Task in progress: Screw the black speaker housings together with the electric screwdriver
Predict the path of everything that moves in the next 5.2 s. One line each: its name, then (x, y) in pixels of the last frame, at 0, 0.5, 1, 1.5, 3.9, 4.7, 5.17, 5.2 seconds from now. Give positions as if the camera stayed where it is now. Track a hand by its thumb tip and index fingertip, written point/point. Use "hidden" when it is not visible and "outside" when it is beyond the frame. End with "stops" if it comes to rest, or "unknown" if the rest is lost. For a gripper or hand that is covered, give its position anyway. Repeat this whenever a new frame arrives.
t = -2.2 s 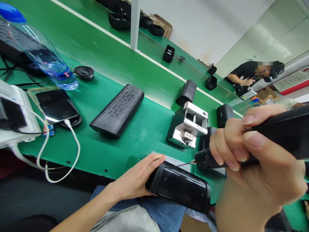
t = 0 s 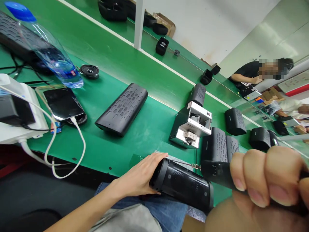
black electric screwdriver: (243, 165) (224, 158) (233, 158) (241, 158) hidden (210, 221) hidden hidden
black speaker housing: (182, 186) (179, 182) (177, 181) (179, 180) (183, 185) (179, 182) stops
left hand: (159, 192)/(169, 156) (161, 190)/(171, 158) (161, 190)/(171, 157) (156, 187)/(169, 157) (163, 192)/(169, 149) unknown

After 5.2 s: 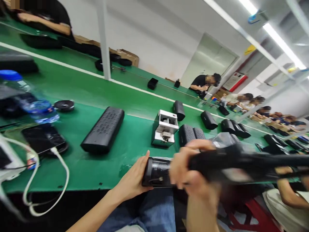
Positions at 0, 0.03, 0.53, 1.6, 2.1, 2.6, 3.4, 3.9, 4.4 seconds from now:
black electric screwdriver: (217, 165) (223, 166) (198, 114) hidden hidden (224, 124) (196, 111) (212, 130) (217, 178)
left hand: (149, 185)/(148, 152) (149, 186)/(148, 152) (148, 189)/(148, 152) (156, 186)/(146, 148) (156, 186)/(147, 148) (151, 190)/(149, 151) (150, 188)/(151, 153) (152, 187)/(149, 150) (154, 182)/(148, 149)
right hand: (187, 172)/(192, 149) (197, 163)/(202, 145) (187, 109)/(192, 110) unknown

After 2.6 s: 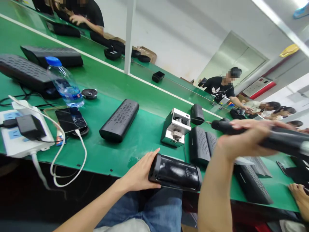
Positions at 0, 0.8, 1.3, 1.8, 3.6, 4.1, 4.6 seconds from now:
black electric screwdriver: (256, 134) (219, 114) (240, 138) (245, 196) (220, 116) (220, 118) hidden
left hand: (157, 187)/(159, 148) (156, 185)/(161, 150) (158, 184)/(160, 147) (161, 180)/(158, 146) (156, 187)/(161, 148) (155, 185)/(160, 148) (158, 179)/(158, 146)
right hand: (262, 129)/(273, 131) (205, 109)/(211, 110) (227, 128)/(238, 126) (258, 185)/(281, 181) (207, 108)/(213, 111) (207, 111)/(213, 113) unknown

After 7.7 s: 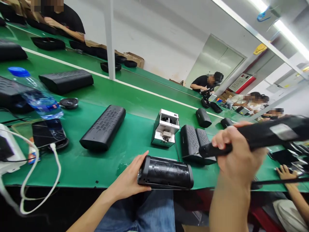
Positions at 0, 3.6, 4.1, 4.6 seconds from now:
black electric screwdriver: (249, 138) hidden hidden (207, 181)
black speaker housing: (166, 173) (151, 102) stops
black speaker housing: (104, 128) (104, 128) (111, 125) (154, 159)
left hand: (146, 185)/(148, 151) (129, 108)/(125, 104) (115, 126)/(111, 127) (143, 182)/(145, 146)

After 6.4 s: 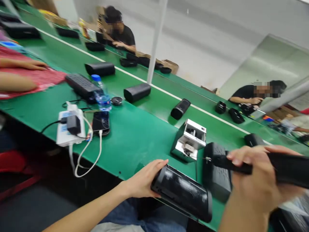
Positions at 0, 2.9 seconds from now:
black electric screwdriver: (266, 166) (210, 143)
left hand: (160, 200)/(168, 161) (167, 206)/(171, 160)
right hand: (248, 145)/(266, 147) (202, 134)/(217, 129)

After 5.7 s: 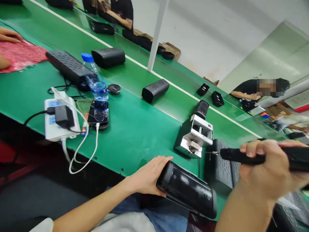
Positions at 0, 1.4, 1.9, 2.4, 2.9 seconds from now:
black electric screwdriver: (268, 157) (300, 192) (276, 177) (278, 182) outside
black speaker housing: (187, 189) (184, 186) (181, 185) (178, 184) (184, 187)
left hand: (165, 197)/(172, 158) (161, 191)/(173, 158) (156, 184)/(169, 159) (156, 180)/(168, 158) (160, 189)/(172, 156)
right hand: (262, 146)/(283, 150) (286, 171)/(308, 175) (245, 162)/(257, 168) (249, 164)/(253, 171) (288, 154)/outside

